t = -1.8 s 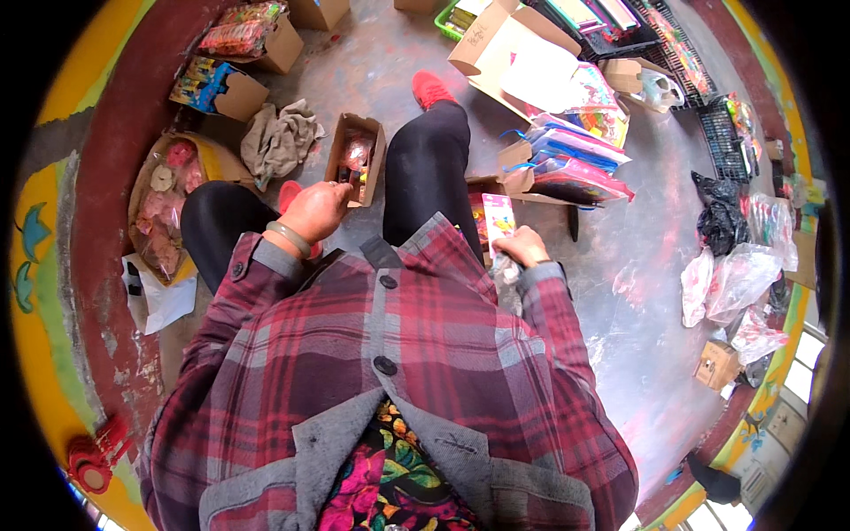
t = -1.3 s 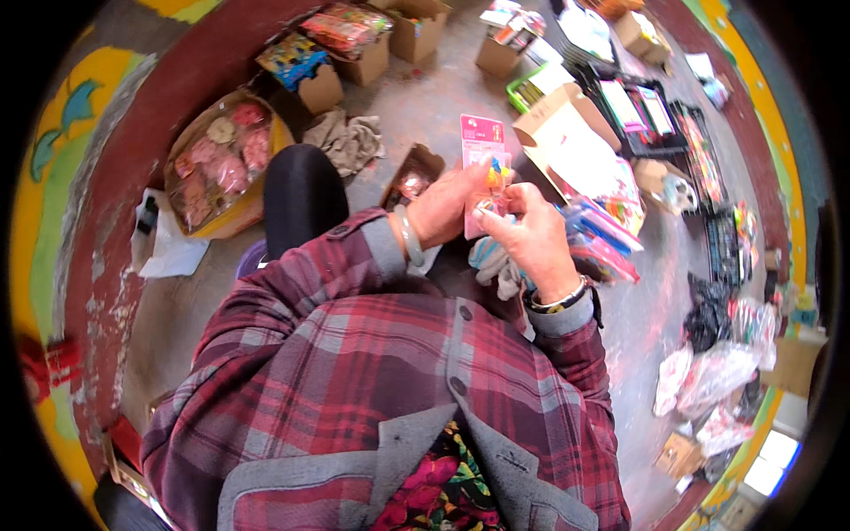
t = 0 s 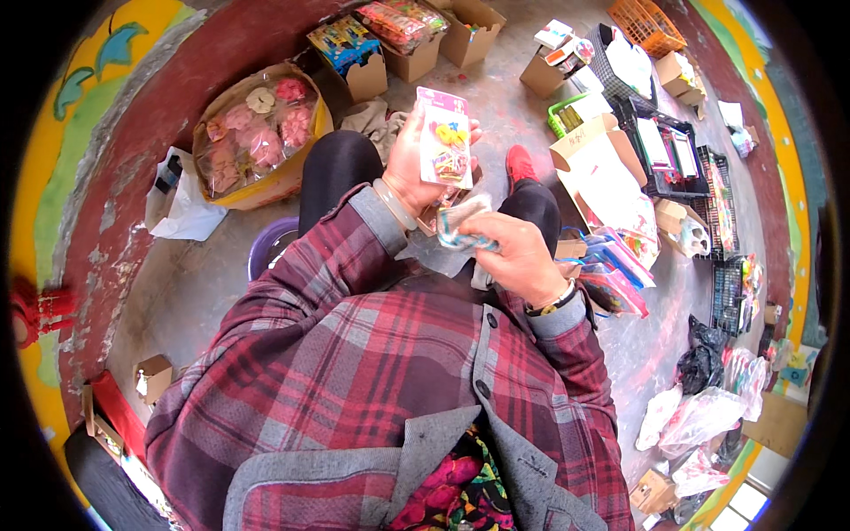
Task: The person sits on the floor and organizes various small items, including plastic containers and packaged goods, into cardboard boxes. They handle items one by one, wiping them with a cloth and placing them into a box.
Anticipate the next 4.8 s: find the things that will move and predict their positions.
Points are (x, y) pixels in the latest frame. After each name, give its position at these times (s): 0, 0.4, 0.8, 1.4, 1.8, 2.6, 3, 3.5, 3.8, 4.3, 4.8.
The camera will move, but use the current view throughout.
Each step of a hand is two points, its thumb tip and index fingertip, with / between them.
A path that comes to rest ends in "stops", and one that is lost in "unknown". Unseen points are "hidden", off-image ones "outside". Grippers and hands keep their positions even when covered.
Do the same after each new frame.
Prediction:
pink blister pack of small toys: (445, 138) (450, 167) (478, 197) (475, 205) (407, 138) (453, 185) (444, 194) (442, 197) stops
white cloth with blue stripes: (465, 226) (522, 244) (587, 233) (471, 191) (495, 246) (522, 219) (521, 217) (520, 217) (519, 217) (525, 217) (562, 255)
left hand: (416, 108)/(466, 114) (443, 124)/(476, 134) (472, 157)/(496, 158) (458, 146)/(494, 158) (388, 105)/(405, 104) (452, 193)/(444, 180) (441, 204)/(433, 199) (440, 214)/(430, 188) (432, 209)/(423, 191) (432, 210)/(429, 207) (433, 206)/(432, 197)
right hand: (481, 243)/(467, 219) (537, 227)/(526, 211) (615, 220)/(615, 200) (480, 222)/(468, 188) (515, 237)/(506, 215) (552, 218)/(542, 197) (552, 217)/(542, 195) (545, 218)/(534, 200) (540, 218)/(531, 198) (543, 217)/(531, 202) (603, 246)/(585, 239)

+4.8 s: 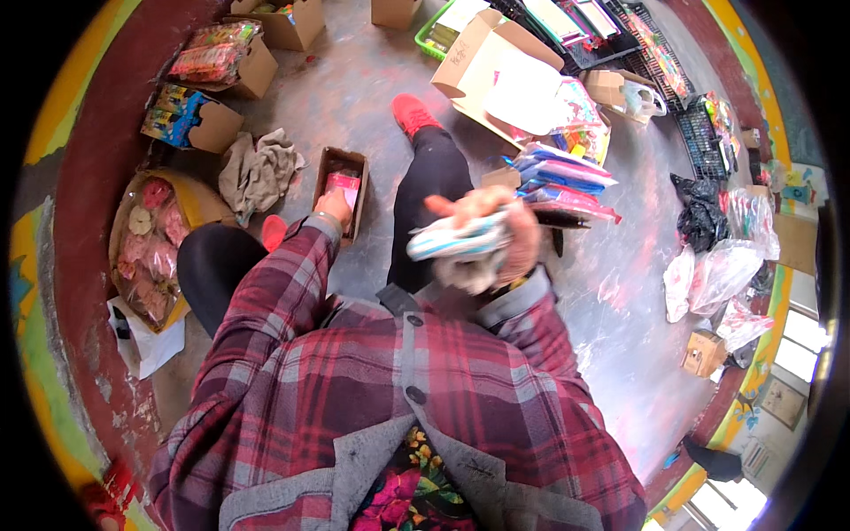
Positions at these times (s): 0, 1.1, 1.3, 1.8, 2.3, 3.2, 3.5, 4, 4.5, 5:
pink blister pack of small toys: hidden (464, 233) (465, 231) (475, 228) (521, 186) (354, 199) (349, 218) (263, 169) (315, 164) (308, 187)
white cloth with blue stripes: (462, 250) hidden hidden (485, 272) (504, 294) (363, 161) (287, 191) (355, 312) (372, 284) (396, 280)
left hand: (343, 208)/(338, 198) (337, 237)/(332, 232) (337, 238)/(333, 232) (343, 232)/(338, 224) (371, 183)/(410, 182) (306, 194)/(331, 159) (286, 190)/(308, 165) (222, 188)/(233, 158) (260, 186)/(282, 157) (261, 189)/(311, 158)
right hand: (514, 211)/(486, 212) (450, 251)/(472, 243) (454, 248)/(473, 247) (469, 247)/(483, 248) (554, 217)/(517, 191) (369, 150)/(354, 88) (315, 219)/(279, 197) (383, 303)/(359, 302) (347, 231)/(346, 206) (398, 224)/(400, 174)

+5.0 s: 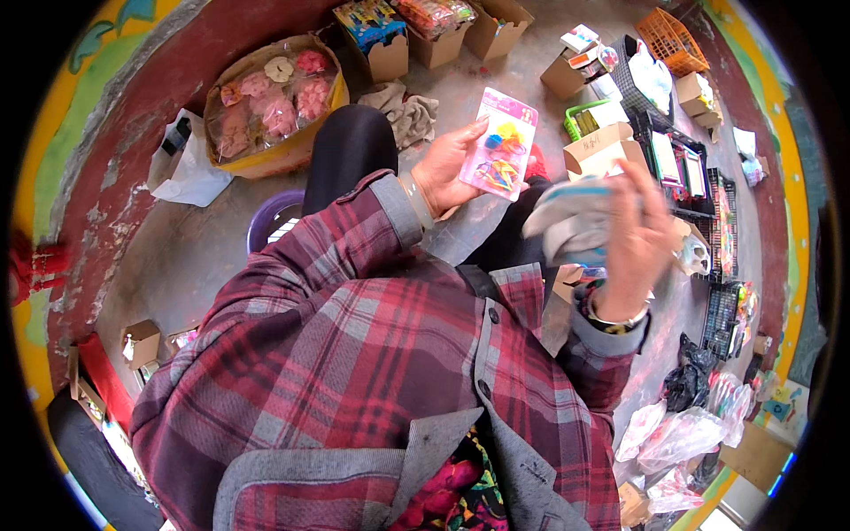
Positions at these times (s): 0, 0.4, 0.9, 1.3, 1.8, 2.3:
pink blister pack of small toys: (499, 143) (529, 168) (506, 171) (453, 131) (463, 183) (455, 186)
white cloth with blue stripes: (574, 222) (530, 175) (562, 180) (539, 198) (544, 195) (560, 206)
left hand: (487, 115)/(523, 128) (514, 171)/(541, 157) (495, 167)/(524, 152) (456, 136)/(461, 128) (458, 193)/(454, 179) (445, 198)/(445, 184)
right hand: (612, 186)/(618, 167) (507, 214)/(513, 185) (575, 150)/(582, 135) (577, 174)/(569, 165) (572, 172)/(561, 165) (613, 190)/(589, 175)

